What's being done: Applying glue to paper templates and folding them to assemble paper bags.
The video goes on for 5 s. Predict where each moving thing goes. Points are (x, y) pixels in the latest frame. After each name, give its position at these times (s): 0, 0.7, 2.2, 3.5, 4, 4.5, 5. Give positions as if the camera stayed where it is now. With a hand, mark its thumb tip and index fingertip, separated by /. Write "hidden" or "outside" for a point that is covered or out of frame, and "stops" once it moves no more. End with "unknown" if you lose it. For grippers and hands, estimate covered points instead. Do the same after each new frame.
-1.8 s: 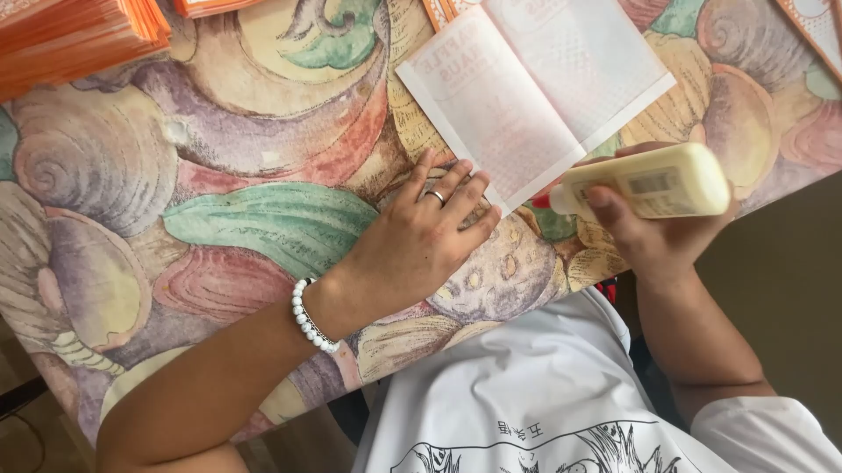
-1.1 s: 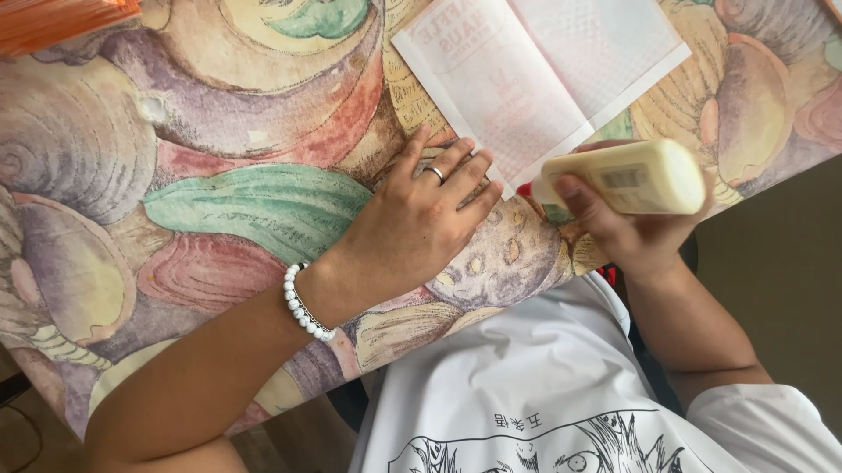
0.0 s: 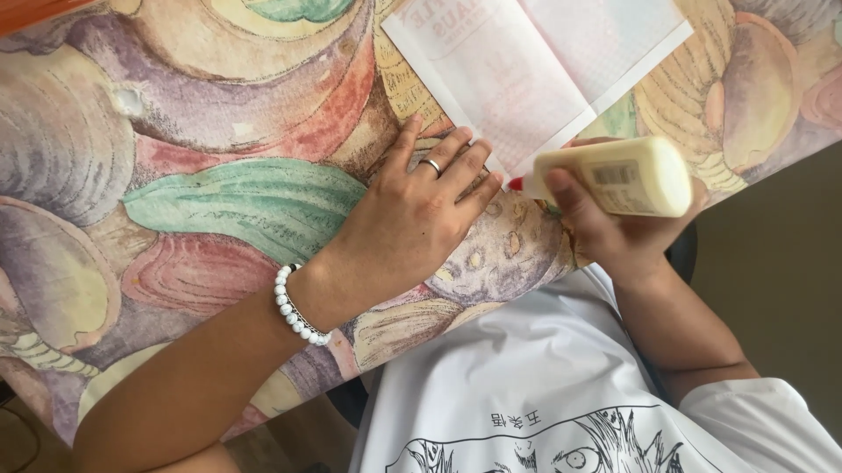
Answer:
white glue bottle with red nozzle: (612, 177) (710, 112) outside (721, 178) (724, 172) (740, 163) (764, 154)
orange and white Waffle Haus paper bag: (539, 59) (534, 60) (569, 100) (634, 59) stops
left hand: (462, 205)/(496, 178) (449, 197)/(495, 180) (530, 221)/(557, 212) (572, 175)/(599, 134) stops
right hand: (553, 169)/(579, 160) (664, 88)/(702, 104) outside/(792, 64) (625, 169)/(657, 164) (641, 160)/(672, 154) (672, 149)/(708, 152) (696, 140)/(717, 155)

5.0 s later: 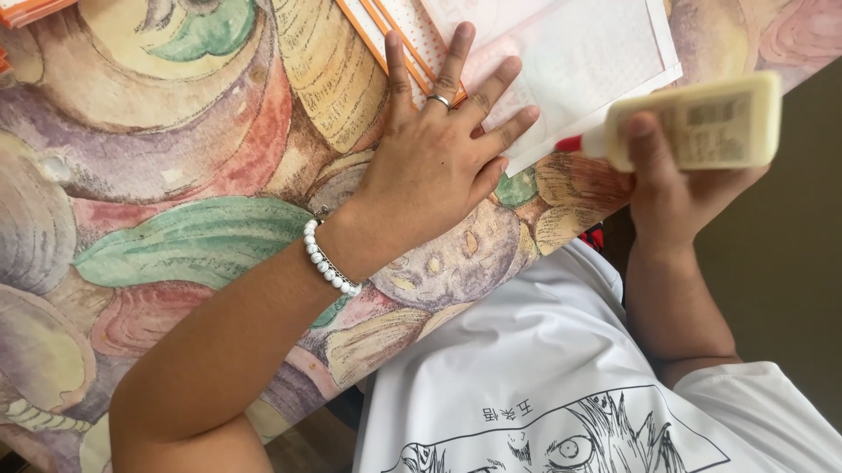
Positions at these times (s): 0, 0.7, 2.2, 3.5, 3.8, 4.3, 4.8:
white glue bottle with red nozzle: (687, 127) (800, 66) outside stops
orange and white Waffle Haus paper bag: (559, 35) (556, 34) (551, 33) (568, 210) (620, 199) (589, 172) (568, 136)
left hand: (512, 164)/(540, 115) (510, 162)/(537, 116) (482, 145)/(515, 139) (527, 146)/(519, 170) (519, 119)/(520, 135) (538, 153)/(524, 150) (512, 126)/(502, 111)
right hand: (640, 109)/(669, 119) (791, 36)/(780, 59) outside (587, 132)/(564, 145) outside (818, 104)/outside (618, 83)/outside

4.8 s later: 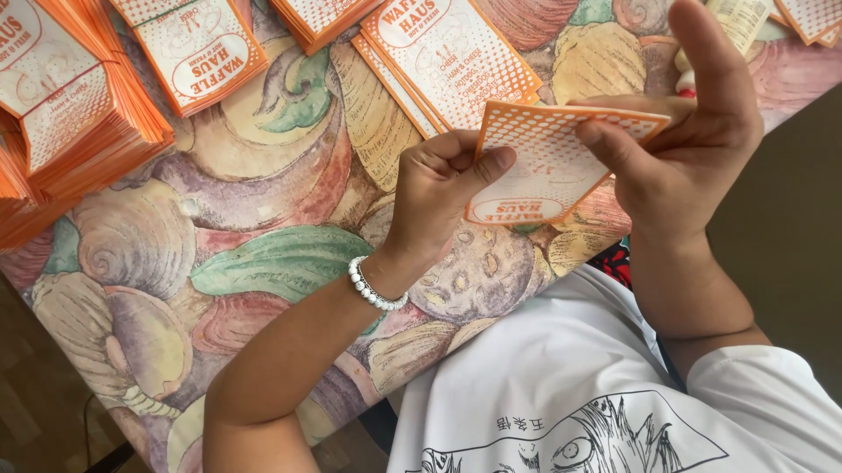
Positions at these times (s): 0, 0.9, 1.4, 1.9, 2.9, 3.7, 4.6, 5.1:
orange and white Waffle Haus paper bag: (553, 164) (552, 165) (530, 175) (535, 163) (548, 134) (559, 148) (546, 185) (545, 187)
left hand: (509, 159)/(502, 150) (493, 139)/(489, 129) (493, 140)/(491, 129) (470, 131)/(464, 72) (447, 103)/(453, 102) (451, 115)/(452, 117) (482, 265)/(488, 196) (483, 259)/(488, 194)
right hand: (586, 125)/(693, 14) (601, 94)/outside (522, 129)/(541, 124) (572, 183)/(574, 66) (635, 84)/(681, 21) (627, 80)/(659, 29) (594, 123)/(577, 120) (613, 127)/(578, 122)

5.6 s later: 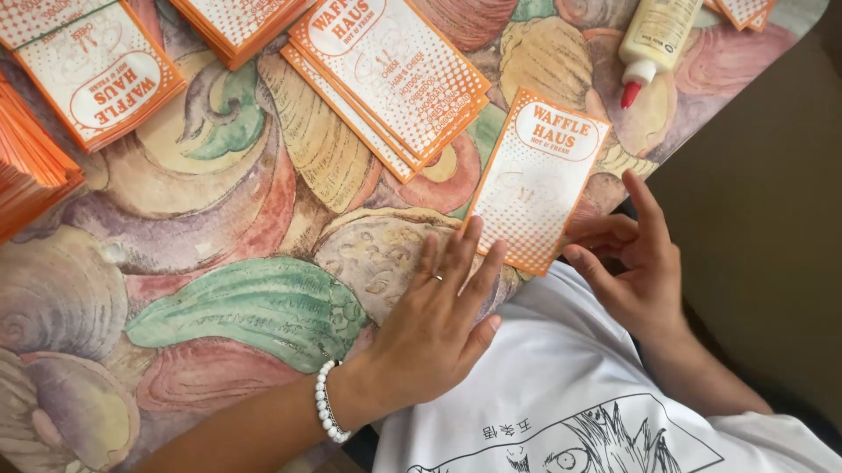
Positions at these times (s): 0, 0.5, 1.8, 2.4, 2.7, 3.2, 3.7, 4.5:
white glue bottle with red nozzle: (659, 30) (659, 30) (659, 30) (659, 30) (663, 40) (732, 4) (584, 186) (552, 195)
orange and white Waffle Haus paper bag: (537, 181) (527, 164) outside outside outside hidden hidden hidden
orange and white Waffle Haus paper bag: (391, 68) (391, 68) (458, 31) (421, 102) (425, 114) (441, 117) (438, 128) (435, 133)
left hand: (501, 319)/(503, 245) (509, 332)/(526, 284) (429, 208)/(416, 140) (415, 218)/(421, 168) (413, 219)/(417, 180) (437, 247)/(438, 222) (437, 260)/(459, 225) (430, 260)/(458, 224)
right hand: (568, 255)/(630, 173) (579, 224)/(597, 184) (527, 33)/(536, 5) (469, 166)/(452, 102) (642, 30)/(634, 24) (689, 19)/outside (531, 198)/(552, 169) (505, 207)/(518, 188)

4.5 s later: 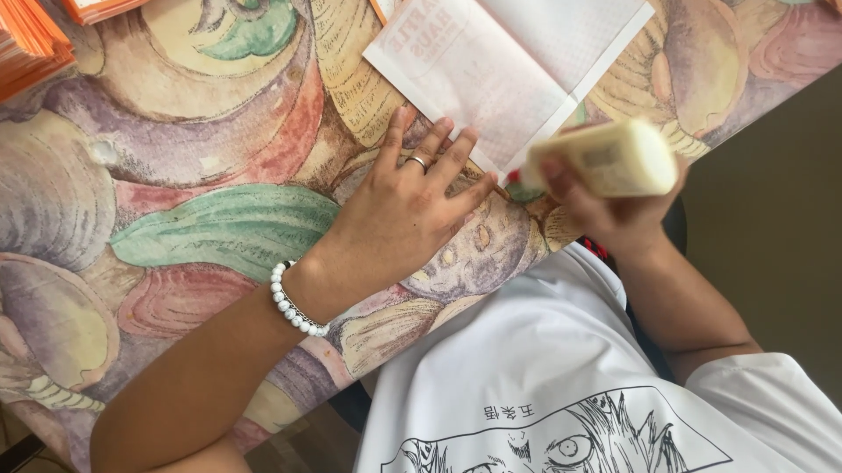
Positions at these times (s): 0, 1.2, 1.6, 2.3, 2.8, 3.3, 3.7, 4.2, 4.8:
white glue bottle with red nozzle: (605, 160) (629, 150) (633, 125) (714, 66) (780, 41) (741, 101) (648, 146) (641, 149) (586, 173)
orange and white Waffle Haus paper bag: (510, 55) (509, 50) (511, 47) (516, 45) (513, 82) (515, 19) (511, 56) stops
left hand: (457, 214)/(495, 179) (451, 211)/(494, 178) (454, 210)/(493, 176) (457, 202)/(493, 178) (477, 180)/(520, 144) (495, 174)/(526, 138) (491, 190)/(533, 128) (499, 188)/(532, 135) (502, 187)/(529, 135)
right hand: (552, 166)/(568, 148) (574, 144)/(601, 126) (584, 122)/(610, 127) (668, 54)/(700, 53) (795, 33)/(726, 45) (702, 84)/(733, 72) (592, 133)/(624, 120) (584, 137)/(610, 140) (530, 169)/(553, 165)

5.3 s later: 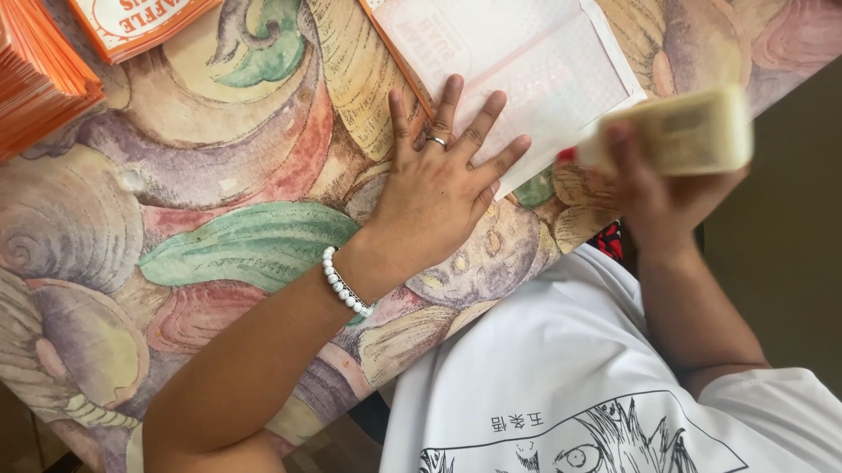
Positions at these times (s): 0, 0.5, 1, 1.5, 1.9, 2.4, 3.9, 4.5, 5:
white glue bottle with red nozzle: (671, 135) (760, 85) (768, 72) (795, 57) (828, 17) outside stops
orange and white Waffle Haus paper bag: (510, 63) (515, 62) (516, 55) (513, 51) (514, 52) (515, 75) (552, 143) (529, 111) (535, 113)
left hand: (498, 192)/(533, 139) (497, 190)/(534, 139) (499, 190)/(534, 139) (496, 189)/(533, 139) (499, 188)/(530, 138) (513, 189)/(517, 168) (486, 103)/(481, 90) (486, 93)/(456, 5) (459, 84)/(453, 65)
right hand: (616, 115)/(656, 125) (698, 70)/(732, 90) (699, 65)/(726, 77) (723, 50)/(739, 63) (760, 22)/(760, 29) (570, 75)/outside outside (564, 83)/outside (598, 66)/outside

